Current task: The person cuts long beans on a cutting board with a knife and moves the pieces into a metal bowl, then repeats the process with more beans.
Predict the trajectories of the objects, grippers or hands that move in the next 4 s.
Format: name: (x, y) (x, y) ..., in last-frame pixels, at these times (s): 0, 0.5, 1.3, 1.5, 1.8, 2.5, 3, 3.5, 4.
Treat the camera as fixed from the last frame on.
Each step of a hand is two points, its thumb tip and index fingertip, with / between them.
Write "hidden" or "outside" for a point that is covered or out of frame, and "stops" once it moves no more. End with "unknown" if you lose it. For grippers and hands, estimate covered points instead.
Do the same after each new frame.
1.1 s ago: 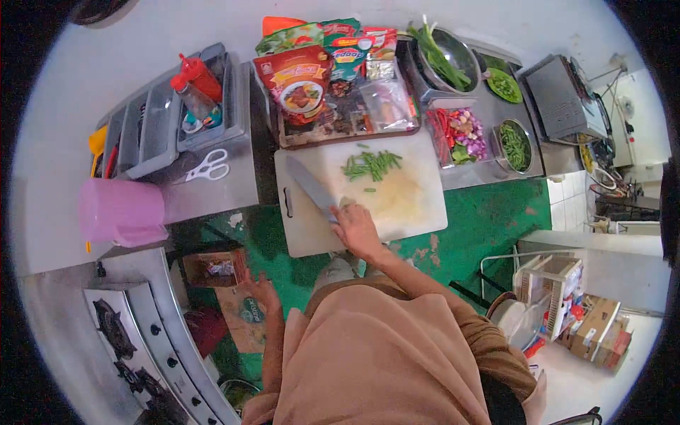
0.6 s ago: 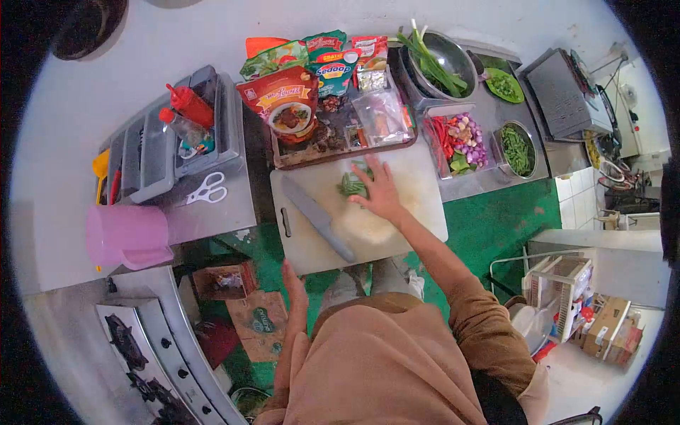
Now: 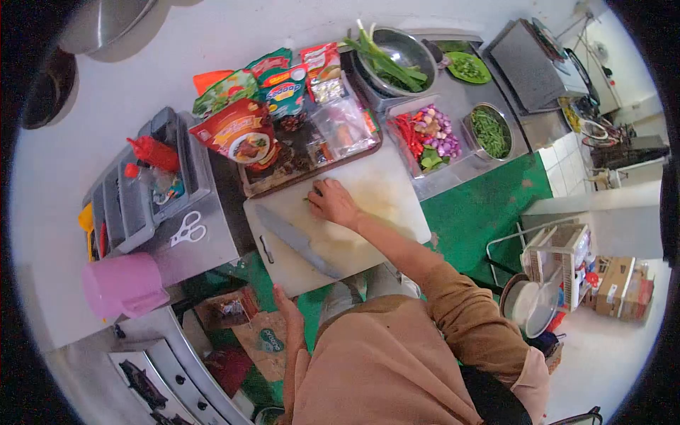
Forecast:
large handful of cut long beans: (318, 193) (324, 178) (499, 119) hidden hidden hidden hidden hidden hidden
small handful of cut long beans: hidden (330, 200) (330, 200) (330, 200) (330, 200) (318, 205) (364, 172) (496, 118) hidden
left hand: (273, 285)/(279, 280) (273, 285)/(276, 279) (267, 284)/(271, 278) (267, 283)/(272, 277) (268, 284)/(271, 281) (273, 283)/(271, 286) (272, 284)/(271, 286) (333, 210)/(325, 202) (371, 183)/(369, 178)
right hand: (312, 207)/(311, 196) (314, 183)/(318, 174) (504, 115)/(499, 115) (504, 111)/(499, 108) (377, 172)/(371, 164) (321, 211)/(316, 206) (360, 137)/(362, 146) (502, 108)/(495, 116) (504, 143)/(510, 145)

